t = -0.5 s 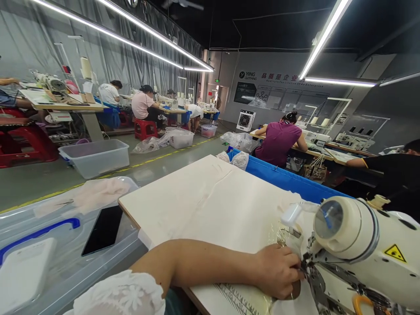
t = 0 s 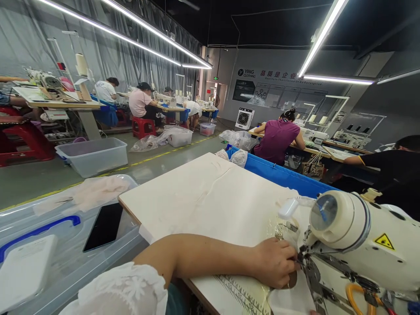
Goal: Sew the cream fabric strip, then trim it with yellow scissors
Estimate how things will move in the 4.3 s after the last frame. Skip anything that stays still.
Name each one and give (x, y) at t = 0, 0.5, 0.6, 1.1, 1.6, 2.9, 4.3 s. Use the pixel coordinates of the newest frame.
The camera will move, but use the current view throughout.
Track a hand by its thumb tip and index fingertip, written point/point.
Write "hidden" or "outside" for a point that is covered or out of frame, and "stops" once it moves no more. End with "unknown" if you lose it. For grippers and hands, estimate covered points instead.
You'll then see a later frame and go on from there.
cream sheer fabric strip: (292, 298) (270, 310) (266, 303) (293, 309) (292, 293) (293, 290) (293, 287)
wooden-handled awl: hidden hidden outside outside (318, 309) (316, 302) hidden
left hand: (290, 279)/(297, 268) (292, 282)/(294, 268) (295, 280)/(293, 268) (304, 261)/(299, 266) (301, 259)/(299, 263) stops

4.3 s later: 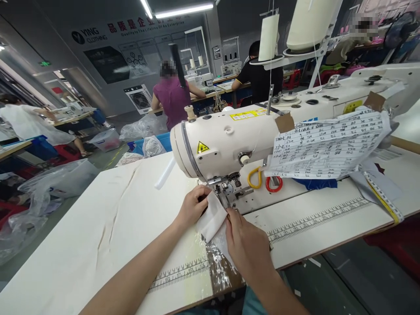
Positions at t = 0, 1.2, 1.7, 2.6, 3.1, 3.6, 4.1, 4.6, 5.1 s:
cream sheer fabric strip: (214, 220) (214, 218) (215, 217) (214, 222) (220, 253) (229, 259) (231, 255) (221, 229) (227, 249)
wooden-handled awl: hidden hidden hidden hidden (242, 260) (251, 266) (252, 262) (244, 253) (237, 244)
left hand: (212, 195)/(213, 199) (211, 195)/(212, 192) (210, 193)/(214, 191) (211, 196)/(213, 198) (207, 207)/(220, 204) (212, 217)/(223, 204) (215, 217)/(222, 201) (219, 224)/(217, 210) (220, 228)/(222, 212)
right hand: (232, 221)/(227, 213) (227, 222)/(229, 216) (225, 221)/(228, 213) (231, 219)/(227, 209) (242, 262)/(233, 246) (254, 282)/(243, 257) (254, 275)/(243, 251) unknown

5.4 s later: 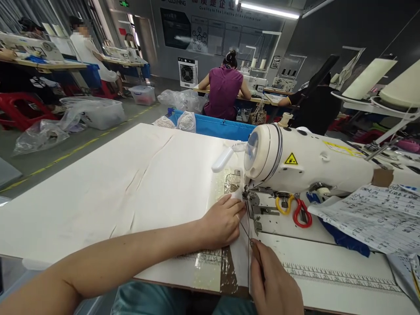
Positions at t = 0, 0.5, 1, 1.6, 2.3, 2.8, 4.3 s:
cream sheer fabric strip: (241, 245) (234, 232) (242, 239) (237, 204) (233, 194) (233, 186) (235, 178)
wooden-handled awl: (255, 250) (254, 243) (268, 260) (287, 266) (287, 266) (282, 261) (249, 230)
left hand: (240, 226)/(246, 212) (234, 207)/(240, 201) (242, 226)/(247, 214) (243, 230)/(247, 216) (244, 232)/(247, 218) (243, 224)/(245, 214) (234, 208)/(241, 202)
right hand: (256, 259)/(252, 241) (254, 246)/(249, 234) (263, 262)/(261, 248) (276, 261)/(274, 252) (275, 259)/(274, 252) (274, 257)/(278, 242) (256, 237)/(249, 224)

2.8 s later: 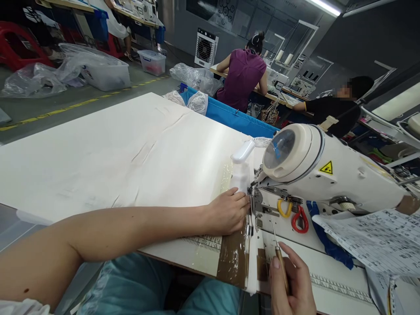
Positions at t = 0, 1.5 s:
cream sheer fabric strip: (241, 180) (245, 172)
wooden-handled awl: (280, 261) (252, 226)
left hand: (245, 219)/(247, 210) (238, 202)/(245, 197)
right hand: (276, 256)/(278, 243) (260, 234)/(253, 220)

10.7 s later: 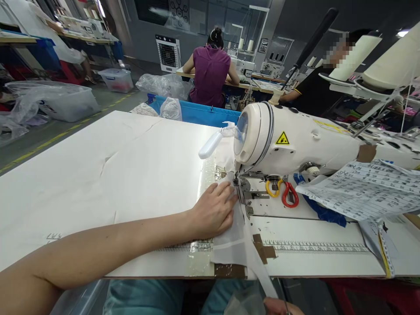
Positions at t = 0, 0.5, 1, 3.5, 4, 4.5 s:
cream sheer fabric strip: (238, 238) (239, 226) (239, 216) (236, 227) (240, 222) (231, 211)
wooden-handled awl: hidden hidden (267, 265) hidden hidden (251, 255)
left hand: (234, 211)/(238, 197) (234, 214)/(238, 199) (234, 213)/(238, 199) (235, 212)/(237, 200) (232, 200)/(234, 195) (233, 186)/(233, 188)

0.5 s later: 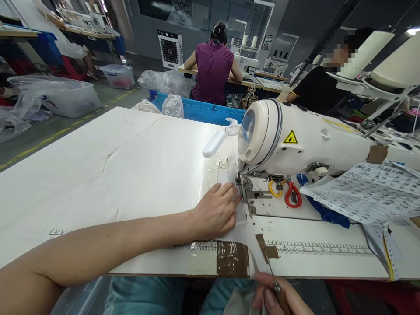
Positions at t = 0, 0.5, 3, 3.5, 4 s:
cream sheer fabric strip: (241, 226) (242, 216) (238, 227) (242, 221) (234, 211)
wooden-handled awl: hidden (270, 266) hidden hidden (255, 255)
left hand: (237, 213)/(240, 199) (237, 213)/(240, 198) (238, 212)/(239, 200) (234, 200)/(236, 194) (236, 185)/(235, 187)

